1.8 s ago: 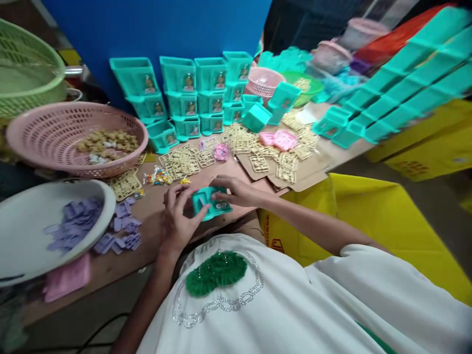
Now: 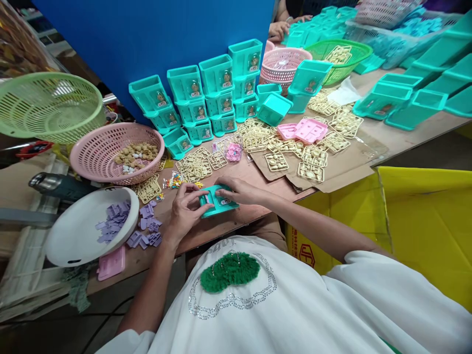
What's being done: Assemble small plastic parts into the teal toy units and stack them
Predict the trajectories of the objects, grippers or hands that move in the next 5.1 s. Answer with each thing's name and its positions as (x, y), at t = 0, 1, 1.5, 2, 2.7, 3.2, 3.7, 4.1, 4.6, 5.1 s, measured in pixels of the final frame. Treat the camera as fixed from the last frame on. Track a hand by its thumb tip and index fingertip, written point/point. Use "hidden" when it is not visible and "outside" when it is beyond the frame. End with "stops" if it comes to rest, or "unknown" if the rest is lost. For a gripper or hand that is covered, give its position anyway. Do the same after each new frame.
teal toy unit with sticker: (218, 200) (405, 113) (395, 125) stops
teal toy unit with sticker: (274, 109) (274, 109) (272, 109) (228, 169) (191, 184) (198, 201) (206, 200) (198, 202) stops
small purple plastic part: hidden hidden hidden hidden hidden hidden hidden (134, 200) (185, 203) (196, 202)
right hand: (217, 191)/(216, 191) (417, 93)/(409, 100) (267, 113)/(279, 94) (227, 170)/(221, 175) (198, 202)/(185, 163) (208, 212)/(182, 189) (199, 188)/(207, 191) (175, 184)/(176, 187) (184, 201)/(187, 200) (193, 205)/(203, 205)

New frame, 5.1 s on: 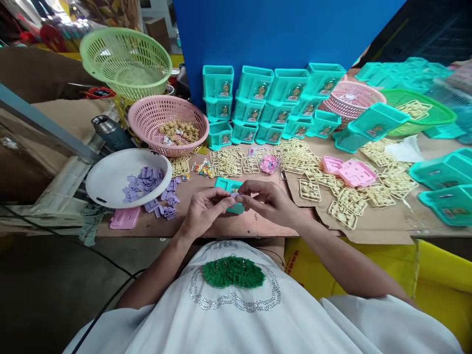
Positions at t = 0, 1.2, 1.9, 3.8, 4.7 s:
teal toy unit with sticker: (229, 195) (235, 201) (236, 202) (230, 203) (233, 205)
left hand: (234, 199)/(231, 199) (245, 211)/(229, 189) (244, 211)/(230, 190) (239, 207)/(232, 187) (239, 209)/(228, 193)
right hand: (235, 198)/(238, 202) (238, 195)/(241, 199) (238, 194)/(241, 199) (230, 197)/(235, 201) (228, 198)/(229, 197)

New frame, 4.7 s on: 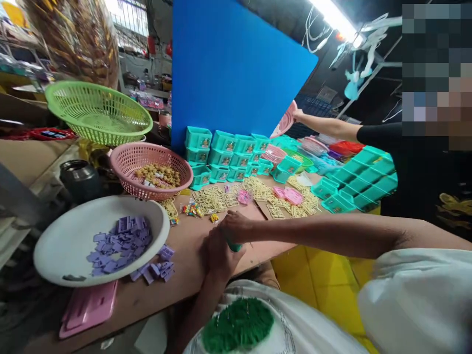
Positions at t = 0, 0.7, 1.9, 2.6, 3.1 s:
teal toy unit with sticker: (234, 239) (231, 232) (242, 228) (249, 230) (251, 225)
left hand: (237, 243)/(225, 229) (244, 241)/(222, 221) (228, 238)/(226, 217) (239, 239)/(235, 226) (231, 220)/(227, 215)
right hand: (230, 232)/(227, 232) (231, 232)/(236, 236) (242, 249)/(235, 214) (254, 230)/(251, 227) (252, 246)/(248, 208)

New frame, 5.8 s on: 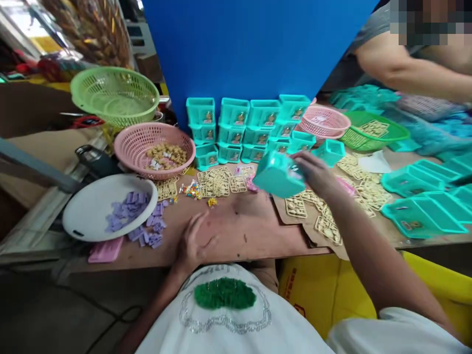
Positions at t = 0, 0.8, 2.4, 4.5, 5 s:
teal toy unit with sticker: hidden (212, 226) (214, 222) (211, 224) (221, 238)
left hand: (215, 235)/(207, 212) (216, 238)/(201, 209) (227, 233)/(209, 210) (225, 233)/(209, 211) (224, 247)/(215, 220)

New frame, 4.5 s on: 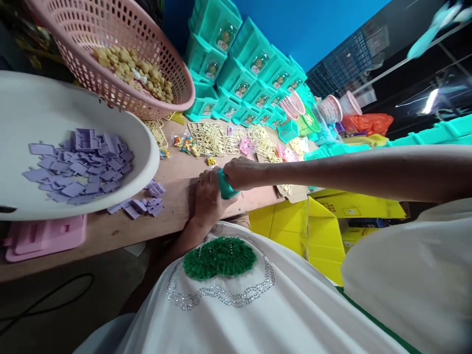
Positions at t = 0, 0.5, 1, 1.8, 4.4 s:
teal toy unit with sticker: (227, 184) (240, 195) (264, 195) (254, 191) (338, 161)
left hand: (236, 192)/(222, 170) (243, 203)/(245, 178) unknown

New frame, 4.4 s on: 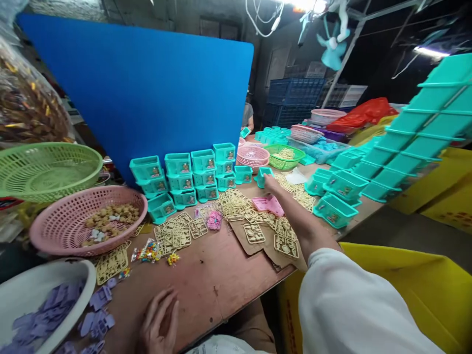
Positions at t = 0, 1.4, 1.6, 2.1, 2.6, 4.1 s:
teal toy unit with sticker: hidden (180, 283) (171, 287) (161, 296) (161, 296) (168, 285)
small purple plastic part: hidden hidden (35, 310) (120, 285) (143, 282) hidden
left hand: (172, 304)/(177, 294) (179, 306)/(154, 277) (178, 309)/(146, 276) (123, 302)/(125, 297) (139, 292)/(145, 283) (189, 290)/(163, 275)

